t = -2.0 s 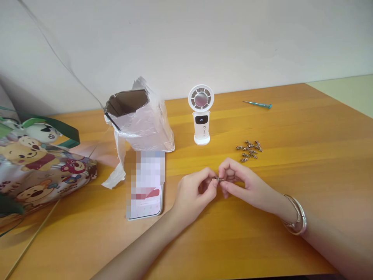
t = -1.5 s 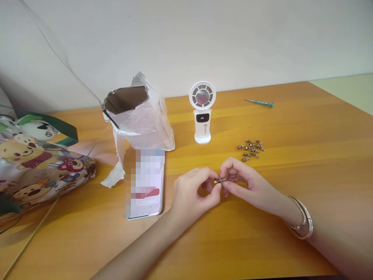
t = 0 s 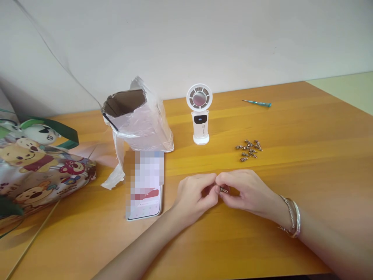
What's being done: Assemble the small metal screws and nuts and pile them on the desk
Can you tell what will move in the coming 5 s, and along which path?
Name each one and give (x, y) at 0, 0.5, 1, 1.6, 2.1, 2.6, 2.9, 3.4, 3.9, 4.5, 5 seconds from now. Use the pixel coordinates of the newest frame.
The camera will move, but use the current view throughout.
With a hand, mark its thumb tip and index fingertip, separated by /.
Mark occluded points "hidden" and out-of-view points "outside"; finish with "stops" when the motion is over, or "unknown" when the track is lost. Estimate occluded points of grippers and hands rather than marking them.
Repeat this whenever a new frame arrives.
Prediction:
small metal screw with nut: (223, 190) (216, 183) (213, 176) (214, 176) (215, 177) (218, 178) (220, 183) (221, 188) (217, 178) (218, 180) (219, 182)
left hand: (215, 188)/(222, 195) (213, 188)/(213, 193) (209, 179)/(209, 188) (209, 179)/(209, 187) (213, 182)/(213, 184) (214, 181)/(213, 193) (218, 181)/(221, 195) (220, 183)/(220, 200) (217, 180)/(219, 190) (220, 181)/(227, 193) (221, 180)/(223, 201)
right hand: (225, 190)/(226, 195) (222, 187)/(222, 187) (223, 176)/(230, 179) (231, 175)/(228, 180) (223, 182)/(216, 175) (221, 181)/(217, 183) (223, 183)/(218, 188) (226, 189)/(222, 197) (219, 181)/(218, 179) (224, 187)/(218, 183) (223, 187)/(217, 185)

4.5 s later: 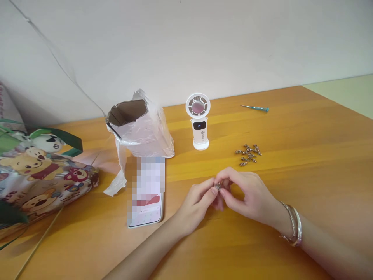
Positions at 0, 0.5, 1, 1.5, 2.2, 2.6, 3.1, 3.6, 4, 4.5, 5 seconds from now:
small metal screw with nut: (218, 185) (219, 187) (219, 186) (219, 187) (224, 194) (224, 198) (223, 196) (218, 186) (217, 188) (218, 188) (221, 188)
left hand: (220, 186)/(227, 199) (221, 186)/(224, 206) (220, 185)/(221, 204) (219, 185)/(221, 207) (223, 193)/(226, 208) (223, 193)/(227, 209) (220, 192)/(224, 211) (217, 187)/(218, 200) (217, 191)/(217, 205) stops
right hand: (224, 192)/(219, 188) (223, 192)/(217, 191) (220, 191)/(217, 189) (221, 191)/(216, 190) (227, 199)/(224, 195) (225, 201)/(225, 198) (227, 199)/(225, 201) (223, 187)/(220, 193) (221, 188)/(219, 193) (224, 187)/(219, 190) (225, 193)/(218, 193)

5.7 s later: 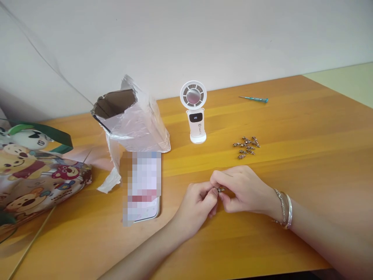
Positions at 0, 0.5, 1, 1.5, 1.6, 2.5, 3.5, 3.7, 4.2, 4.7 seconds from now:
small metal screw with nut: (220, 190) (217, 188) (218, 183) (216, 182) (216, 182) (222, 190) (219, 187) (217, 185) (211, 176) (211, 177)
left hand: (217, 190)/(216, 208) (215, 186)/(212, 205) (219, 185)/(219, 205) (217, 182)/(215, 203) (218, 183)/(215, 204) (220, 191)/(216, 213) (218, 187)/(211, 209) (216, 186)/(210, 206) (210, 181)/(209, 190) (209, 182)/(204, 191)
right hand: (226, 194)/(225, 193) (222, 190)/(220, 188) (223, 185)/(220, 186) (223, 181)/(221, 187) (222, 181)/(221, 188) (228, 193)/(223, 191) (225, 187)/(220, 187) (228, 181)/(225, 184) (220, 169)/(220, 169) (215, 177)/(218, 175)

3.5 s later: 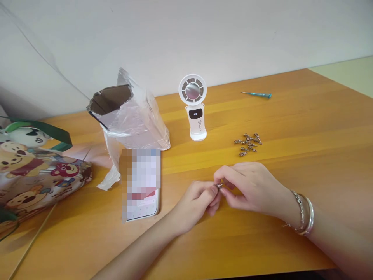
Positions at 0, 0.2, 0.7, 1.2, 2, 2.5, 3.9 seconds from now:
small metal screw with nut: (219, 186) (217, 184) (211, 174) (211, 175) (214, 178) (213, 179) (211, 176)
left hand: (218, 185)/(210, 208) (216, 184)/(209, 205) (209, 180)/(209, 188) (209, 180)/(203, 189) (214, 183)/(211, 191) (214, 183)/(213, 191) (210, 180)/(206, 187)
right hand: (225, 186)/(220, 186) (228, 180)/(225, 183) (220, 167)/(220, 167) (215, 175)/(218, 173) (216, 180)/(216, 176) (214, 180)/(214, 177) (217, 174)/(211, 178)

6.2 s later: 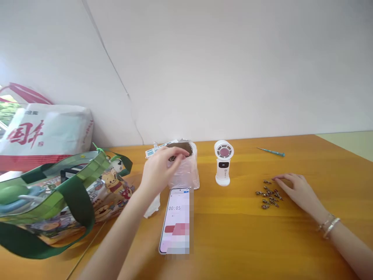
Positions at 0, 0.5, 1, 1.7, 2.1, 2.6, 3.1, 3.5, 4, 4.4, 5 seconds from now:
small metal screw with nut: hidden hidden hidden hidden (236, 198) (243, 215) (245, 220) (244, 218) stops
left hand: (180, 157)/(187, 157) (179, 157)/(183, 159) (177, 159)/(179, 161) (183, 151)/(182, 150) (235, 201)/(237, 199) (240, 217)/(241, 216) (242, 218)/(244, 227) (243, 219)/(243, 228) (241, 214)/(244, 227) (244, 217)/(247, 233) (245, 219)/(247, 235)
right hand: (276, 182)/(274, 182) (288, 176)/(284, 174) (282, 180)/(277, 179) (278, 181)/(273, 180) (258, 201)/(251, 195) (247, 220)/(244, 218) (247, 222)/(245, 221) (248, 220)/(245, 225) (246, 223)/(245, 220) (247, 220)/(245, 220) (250, 218)/(247, 223)

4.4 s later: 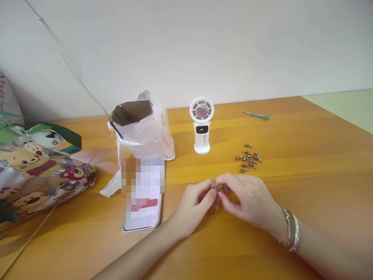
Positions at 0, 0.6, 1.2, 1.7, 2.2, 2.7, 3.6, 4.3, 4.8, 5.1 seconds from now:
left hand: (218, 188)/(220, 204) (219, 189)/(220, 206) (217, 192)/(218, 205) (214, 191)/(218, 204) (217, 196)/(216, 211) (220, 195)/(219, 212) (215, 197)/(215, 213) (215, 195)/(219, 213) (222, 191)/(228, 201) (219, 193)/(221, 202)
right hand: (222, 191)/(219, 190) (224, 188)/(221, 193) (222, 189)/(222, 197) (222, 192)/(214, 190) (223, 191)/(219, 194) (224, 193)/(221, 193) (218, 193)/(221, 199) (221, 195)/(217, 195) (226, 191)/(221, 194) (225, 191)/(222, 195)

